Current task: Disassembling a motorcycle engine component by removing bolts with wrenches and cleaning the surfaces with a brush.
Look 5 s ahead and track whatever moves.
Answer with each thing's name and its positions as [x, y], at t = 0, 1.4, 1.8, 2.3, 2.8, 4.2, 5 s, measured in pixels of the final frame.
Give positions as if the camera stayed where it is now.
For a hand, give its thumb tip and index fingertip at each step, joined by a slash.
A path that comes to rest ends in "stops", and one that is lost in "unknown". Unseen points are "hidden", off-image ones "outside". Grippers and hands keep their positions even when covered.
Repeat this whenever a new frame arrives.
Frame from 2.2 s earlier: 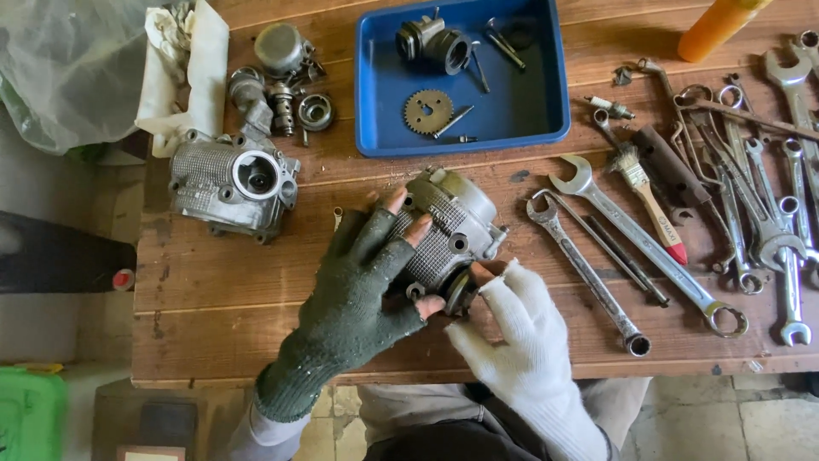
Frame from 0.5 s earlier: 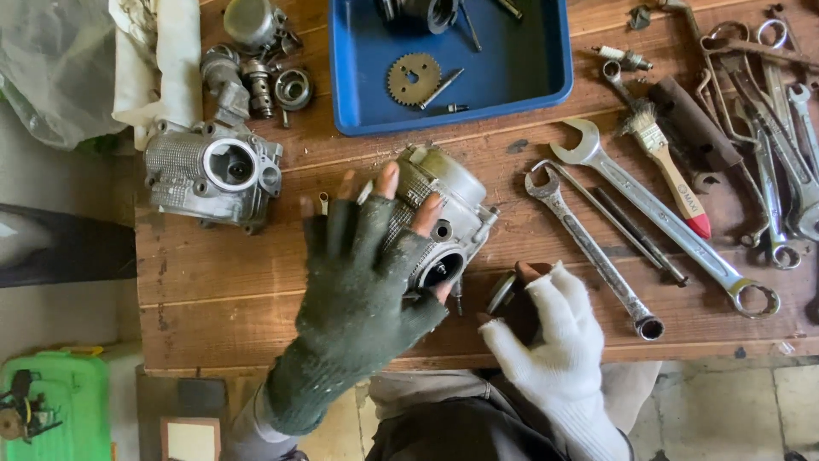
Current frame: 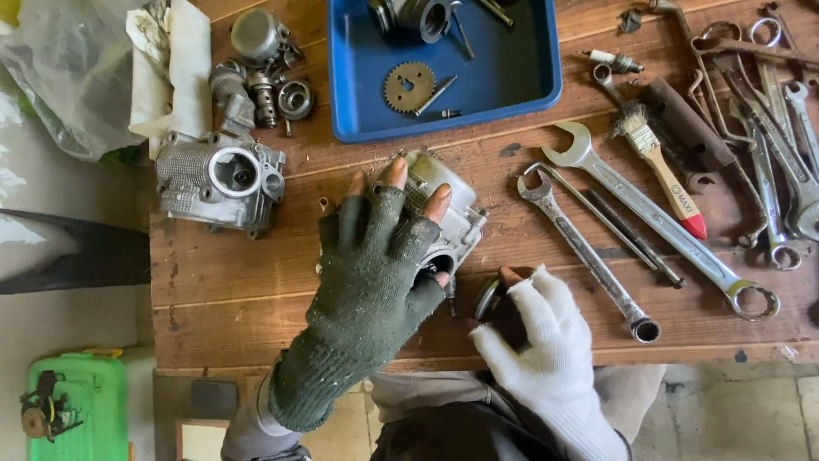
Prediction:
finned metal cylinder head: [416, 224] [398, 227] [397, 224] [400, 221] [398, 222] [386, 223] [387, 221]
round metal valve cap: [490, 298] [432, 280] [428, 278] stops
left hand: [442, 274]/[442, 190] [402, 292]/[370, 206] [409, 290]/[377, 209] [409, 289]/[378, 207] [409, 290]/[378, 208] [358, 292]/[371, 208] [359, 291]/[373, 207]
right hand: [481, 329]/[508, 284] [433, 313]/[448, 275] [425, 309]/[442, 262] [422, 302]/[432, 250] [422, 307]/[434, 250] [419, 309]/[446, 249] [423, 305]/[446, 249]

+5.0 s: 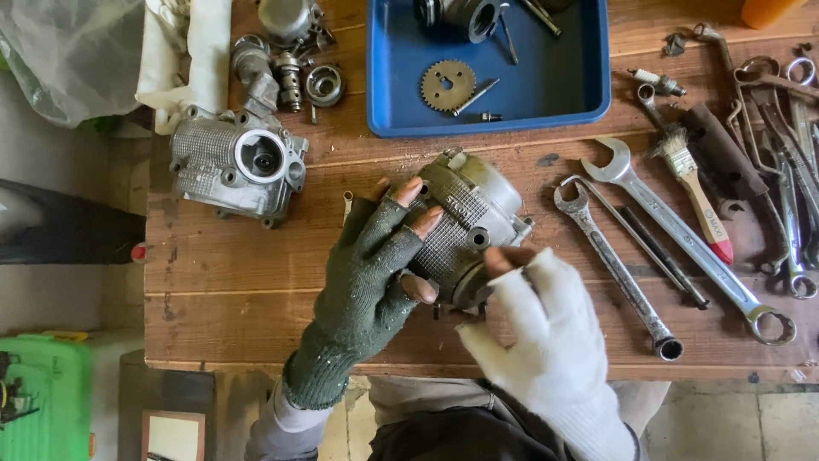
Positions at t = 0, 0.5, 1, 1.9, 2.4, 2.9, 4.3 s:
finned metal cylinder head: [456, 227] [457, 225] [459, 227] [457, 227] [446, 213] [424, 196] [447, 193]
left hand: [425, 299]/[435, 210] [434, 296]/[435, 208] [440, 293]/[437, 210] [440, 292]/[436, 209] [452, 287]/[464, 192] [443, 254]/[445, 180] [467, 246]/[470, 182]
right hand: [466, 313]/[498, 258] [463, 308]/[501, 277] [460, 314]/[498, 260] [462, 307]/[486, 262] [455, 298]/[481, 263] [449, 226]/[447, 184] [481, 258]/[489, 262]

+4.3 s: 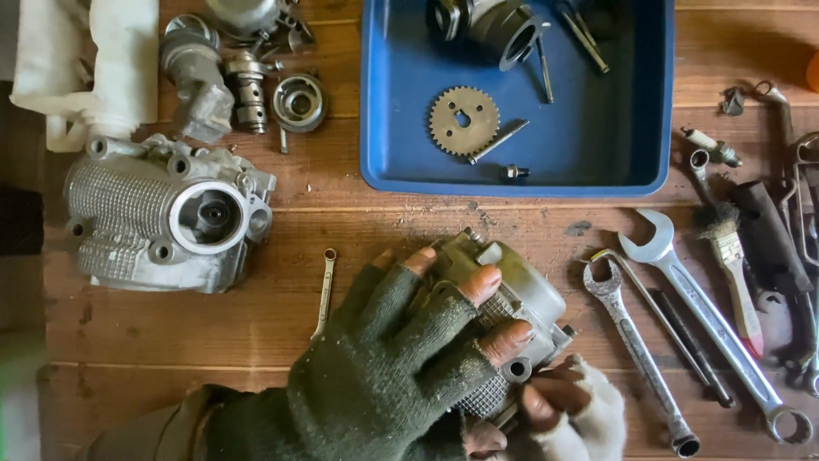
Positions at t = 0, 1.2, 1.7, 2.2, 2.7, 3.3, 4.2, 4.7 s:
finned metal cylinder head: [484, 327] [508, 345] [507, 348] [508, 348] [505, 347] [502, 350] [474, 363] [475, 363]
round metal valve cap: [509, 412] [528, 433] [526, 432] [522, 427] [522, 431] [522, 431] [505, 442] [506, 447]
left hand: [512, 414]/[520, 324] [516, 440]/[535, 332] [513, 443]/[532, 337] [513, 444]/[532, 335] [511, 439]/[531, 335] [511, 440]/[530, 336] [379, 312]/[393, 286] [386, 311]/[392, 295]
right hand: [513, 390]/[519, 389] [498, 403]/[546, 403] [493, 408]/[548, 395] [487, 413]/[546, 400] [497, 410]/[537, 400] [488, 414]/[549, 398] [470, 444]/[530, 382] [472, 449]/[531, 389]

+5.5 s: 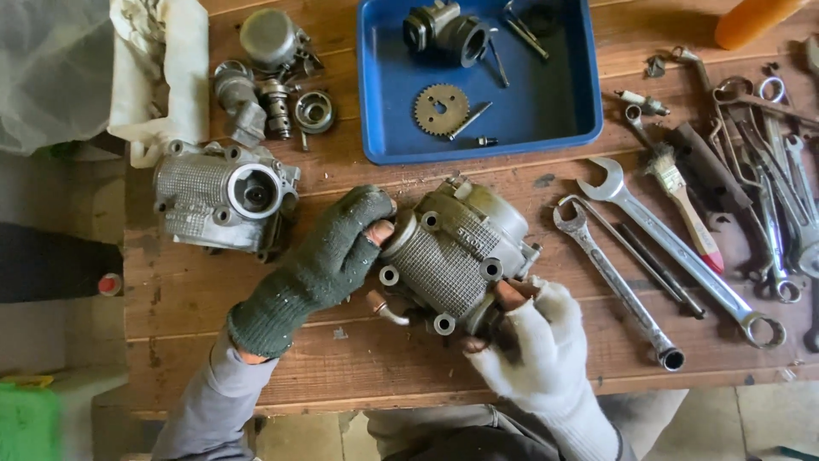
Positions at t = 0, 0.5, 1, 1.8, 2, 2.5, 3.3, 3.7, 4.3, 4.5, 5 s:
finned metal cylinder head: [454, 256] [456, 255] [457, 259] [459, 270] [464, 274] [463, 272] [453, 277] [446, 276] [446, 282] [446, 281] [448, 273]
round metal valve cap: [484, 318] [483, 315] [481, 314] [481, 252] [482, 236] [482, 195] stops
large combination wrench: [682, 252] [682, 252] [682, 252] [682, 252] [682, 252] [680, 248] [700, 238] [654, 363] [625, 377] stops
left hand: [385, 224]/[394, 218] [386, 224]/[394, 219] [382, 235]/[383, 199] [414, 326]/[403, 292] [441, 354]/[426, 323] [440, 353]/[420, 304] [455, 347]/[462, 245] [455, 339]/[459, 245] [452, 340]/[458, 247] [454, 334]/[457, 247] [444, 344]/[461, 245]
right hand: [469, 340]/[509, 289] [466, 339]/[509, 287] [470, 340]/[511, 288] [558, 263]/[533, 246] [549, 222]/[526, 211] [666, 258]/[674, 220] [682, 271]/[694, 235] [615, 377]/[612, 356] [570, 385]/[565, 363] [571, 383]/[566, 361] [565, 362]/[545, 364]

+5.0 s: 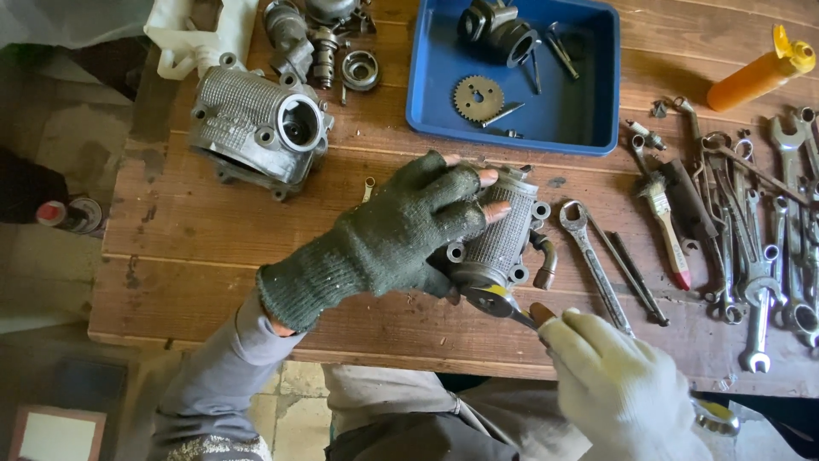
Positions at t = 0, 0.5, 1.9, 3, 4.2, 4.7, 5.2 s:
finned metal cylinder head: [484, 229] [488, 229] [496, 226] [513, 218] [520, 214] [507, 215] [506, 215]
large combination wrench: [601, 359] [613, 354] [658, 334] [638, 350] [652, 292] [636, 260] [652, 244]
left hand: [454, 302]/[502, 204] [468, 298]/[505, 204] [528, 254]/[540, 189] [526, 250]/[549, 181] [504, 291]/[540, 188] [496, 292]/[532, 190] [499, 293]/[529, 192]
right hand: [567, 328]/[549, 328] [572, 328]/[550, 325] [572, 318]/[529, 288] [603, 335]/[592, 312] [627, 280]/[617, 248] [602, 255]/[587, 222] [642, 245]/[590, 208]

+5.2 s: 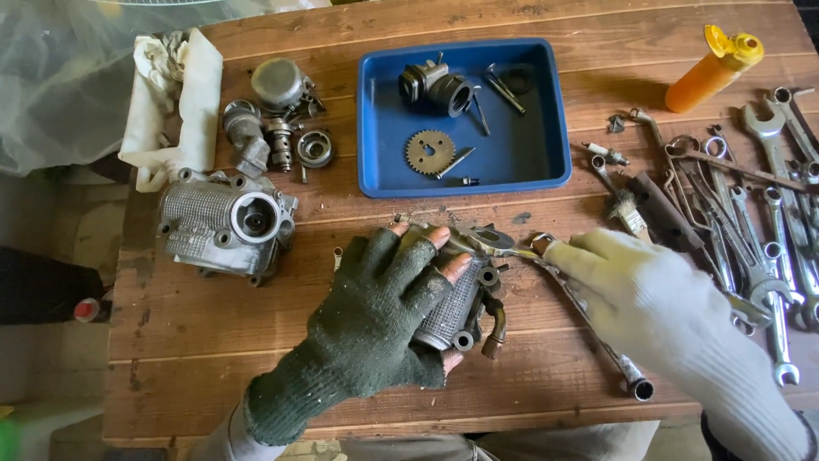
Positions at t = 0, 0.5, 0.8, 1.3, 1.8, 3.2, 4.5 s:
large combination wrench: [614, 279] [599, 277] [592, 278] [587, 274] [606, 275] [619, 327] [664, 326]
right hand: [600, 284]/[545, 250] [565, 280]/[538, 247] [557, 279]/[533, 249] [567, 272]/[533, 243] [602, 276]/[562, 245] [571, 327]/[557, 297] [617, 290]/[611, 258]

